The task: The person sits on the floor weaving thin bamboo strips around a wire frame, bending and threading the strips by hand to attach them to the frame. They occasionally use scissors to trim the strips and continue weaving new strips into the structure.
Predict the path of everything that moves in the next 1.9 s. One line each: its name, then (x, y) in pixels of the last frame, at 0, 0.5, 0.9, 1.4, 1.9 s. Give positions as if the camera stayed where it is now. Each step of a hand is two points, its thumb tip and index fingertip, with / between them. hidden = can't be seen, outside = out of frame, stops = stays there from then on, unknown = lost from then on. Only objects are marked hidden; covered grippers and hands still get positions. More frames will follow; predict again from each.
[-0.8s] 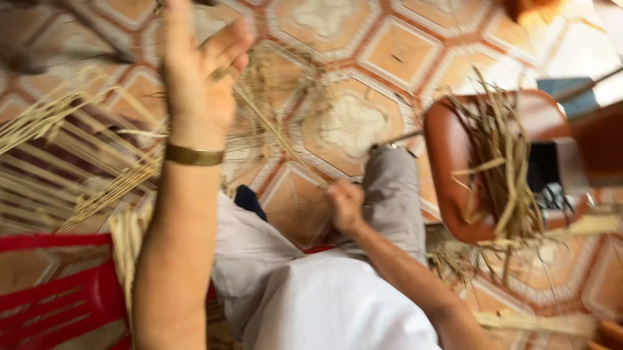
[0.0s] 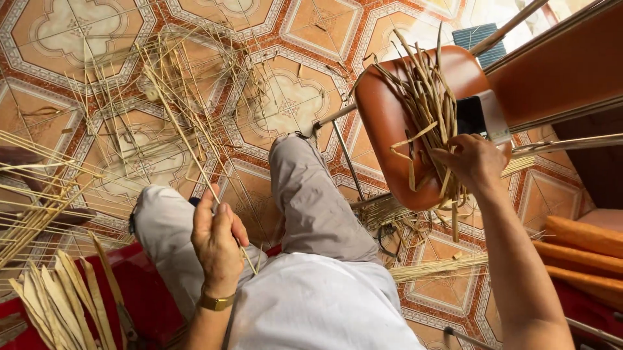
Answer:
thin wire frame with metal tabs: (195, 160) (224, 175) (237, 182) stops
tan dried weaving strip: hidden (456, 117) (216, 198) (203, 219) (192, 244)
left hand: (220, 207)/(216, 184) (255, 231)/(245, 212) (258, 225)/(239, 208) (225, 214)/(234, 213) (39, 240)/(49, 238)
right hand: (439, 150)/(451, 144) (457, 138)/(454, 139) (257, 208)/(260, 208) (254, 226)/(261, 232) (298, 250)/(301, 255)

